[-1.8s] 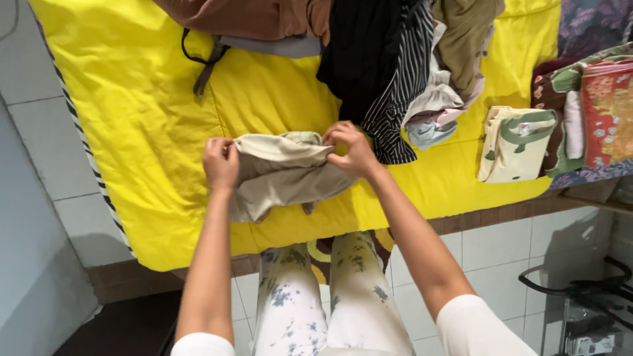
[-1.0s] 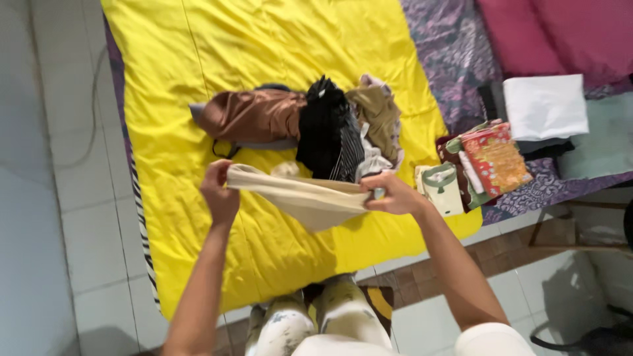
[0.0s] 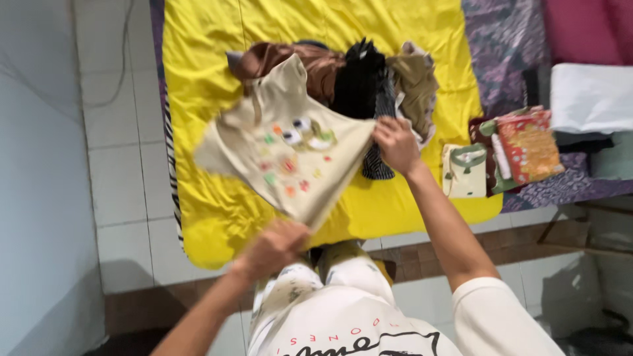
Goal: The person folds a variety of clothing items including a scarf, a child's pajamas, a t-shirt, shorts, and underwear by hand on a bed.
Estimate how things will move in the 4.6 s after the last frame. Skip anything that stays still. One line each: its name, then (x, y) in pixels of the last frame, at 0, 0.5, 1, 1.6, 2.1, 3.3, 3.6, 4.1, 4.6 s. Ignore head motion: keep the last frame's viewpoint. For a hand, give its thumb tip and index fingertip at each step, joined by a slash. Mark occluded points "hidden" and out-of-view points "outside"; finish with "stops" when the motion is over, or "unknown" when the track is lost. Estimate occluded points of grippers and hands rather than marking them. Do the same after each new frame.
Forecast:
beige child's T-shirt with cartoon print: (287, 148) (305, 190) (304, 121) (288, 179) (286, 175) (303, 181) (298, 177) stops
tan child's shorts: (412, 84) (412, 84) (412, 84) (412, 84) (412, 84) (412, 84) (423, 71) (432, 118) (431, 129)
left hand: (293, 238)/(298, 233) (256, 178)/(249, 172) (240, 126)/(239, 124) (237, 231)/(235, 228) (236, 164)/(235, 158) (287, 182)/(268, 163) (365, 147)/(368, 134) (391, 170)/(402, 159) (389, 174)/(387, 171)
right hand: (383, 140)/(375, 133) (358, 180)/(361, 181) (382, 131)/(381, 134) (346, 191)/(353, 191) (327, 148)/(326, 144) (394, 140)/(398, 132) (429, 109)/(432, 111) (436, 172)/(439, 172) (394, 176)/(403, 167)

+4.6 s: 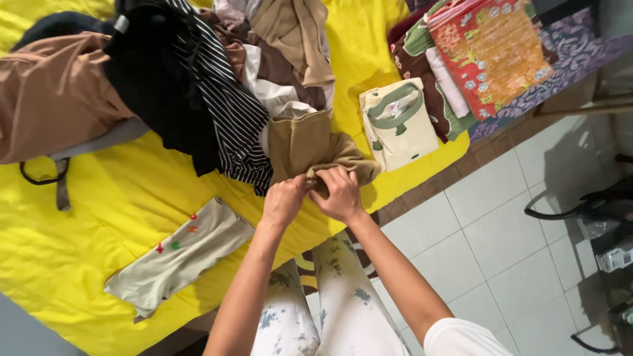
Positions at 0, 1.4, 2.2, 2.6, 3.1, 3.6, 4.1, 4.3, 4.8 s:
tan child's shorts: (315, 153) (207, 246) (174, 335) outside outside (93, 305) (167, 267) (164, 295) (176, 275)
left hand: (307, 185)/(303, 183) (146, 291)/(150, 279) (176, 322)/(188, 310) outside outside (115, 292)/(99, 257) (136, 261)/(143, 249) (176, 274)/(190, 267) (172, 285)/(164, 279)
right hand: (312, 193)/(319, 175) (230, 202)/(220, 187) (219, 272)/(232, 258) outside (207, 282)/(217, 274) (101, 282)/(125, 235) (185, 228)/(184, 212) (178, 302)/(159, 285) (231, 265)/(218, 271)

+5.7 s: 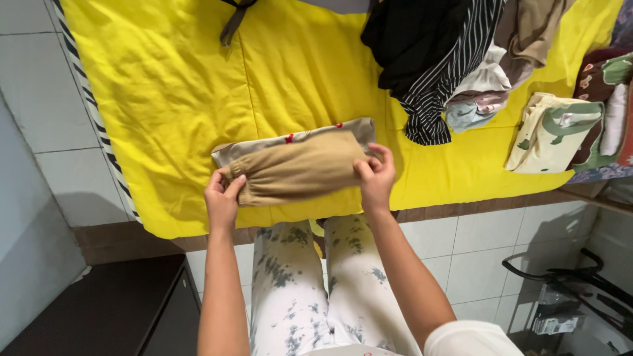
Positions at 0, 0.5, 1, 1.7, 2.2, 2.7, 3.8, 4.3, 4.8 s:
beige child's T-shirt with cartoon print: (282, 141) (282, 141) (327, 152) (348, 178) (624, 149) (551, 145) (602, 139) stops
tan child's shorts: (297, 168) (292, 154) (317, 151) hidden hidden hidden hidden hidden hidden
small beige underwear: (537, 30) (537, 30) (537, 30) (537, 30) (537, 30) (537, 30) (421, 162) (486, 147) (483, 149)
left hand: (244, 176)/(238, 169) (244, 160)/(215, 157) (308, 167)/(280, 150) (332, 173)/(319, 145) (560, 168)/(546, 125) (507, 161)/(480, 153) (403, 161)/(399, 150) (440, 125)/(438, 122) (450, 132)/(461, 124)
right hand: (355, 164)/(366, 148) (343, 128)/(349, 120) (336, 163)/(326, 140) (367, 203)/(360, 193) (537, 176)/(558, 163) (532, 155)/(547, 147) (429, 172)/(429, 165) (529, 180)/(518, 154) (515, 183)/(524, 175)

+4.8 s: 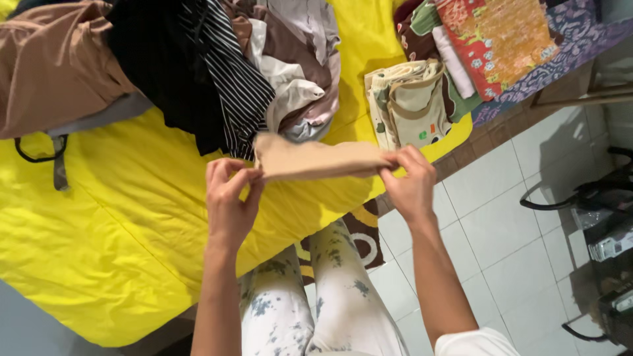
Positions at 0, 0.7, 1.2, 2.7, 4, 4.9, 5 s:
small beige underwear: (318, 160) (441, 121) (435, 101) (435, 133) stops
small white underwear: (287, 89) (287, 89) (287, 89) (345, 120) (457, 85) (426, 101) (426, 101)
mauve-brown underwear: (295, 54) (295, 54) (295, 54) (295, 54) (295, 54) (285, 108) (284, 133)
left hand: (259, 173)/(259, 165) (415, 154)/(409, 136) (282, 98)/(275, 81) (296, 126)/(291, 118) (441, 103)/(443, 82) (254, 112)/(240, 111) (263, 152)/(251, 150)
right hand: (382, 166)/(384, 156) (437, 155)/(429, 128) (414, 116)/(411, 98) (401, 156)/(405, 147) (438, 117)/(444, 88) (297, 171)/(296, 166) (291, 202)/(291, 184)

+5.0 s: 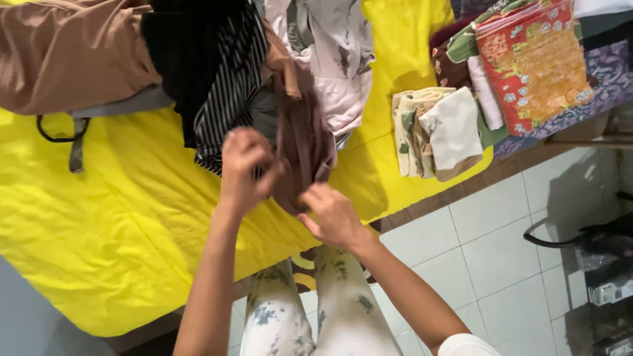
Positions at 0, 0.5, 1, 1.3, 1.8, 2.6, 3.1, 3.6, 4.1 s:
mauve-brown underwear: (302, 153) (266, 251) (265, 195) (286, 223) (316, 235) (311, 198) (312, 200) (377, 184) (306, 213)
left hand: (278, 167)/(267, 164) (195, 253)/(190, 247) (193, 259)/(191, 252) (162, 230)/(151, 226) (256, 296)/(251, 285) (309, 191)/(301, 172) (309, 190)/(307, 180) (328, 200)/(342, 158) (292, 255)/(292, 246)
right hand: (299, 218)/(302, 200) (357, 218)/(362, 208) (383, 212)/(387, 213) (415, 194)/(429, 196) (396, 258)/(403, 248) (330, 216)/(331, 231) (325, 212)/(330, 219) (401, 204)/(410, 201) (340, 232)/(356, 228)

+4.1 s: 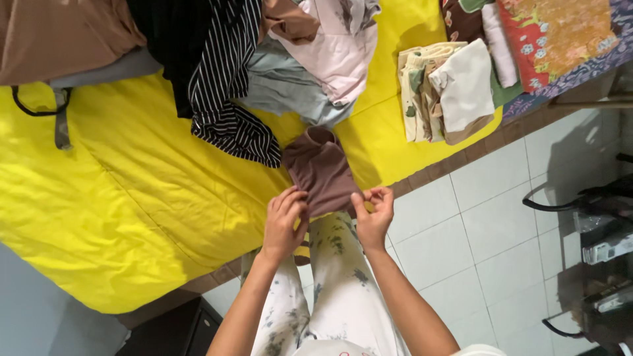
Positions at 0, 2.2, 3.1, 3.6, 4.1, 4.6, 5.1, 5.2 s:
mauve-brown underwear: (321, 173) outside stops
black garment: (170, 42) (253, 27) (48, 39) stops
black-and-white striped shorts: (223, 94) (223, 94) (245, 86) (238, 109) (245, 145) (287, 333) outside outside
left hand: (304, 219)/(304, 209) (201, 105)/(200, 103) (260, 119)/(234, 102) (247, 97)/(249, 62) outside outside/(22, 174) (16, 318)/outside outside
right hand: (354, 196)/(371, 192) (343, 51)/(353, 31) (278, 133)/(286, 112) (288, 135)/(271, 115) outside outside/(574, 13) outside outside

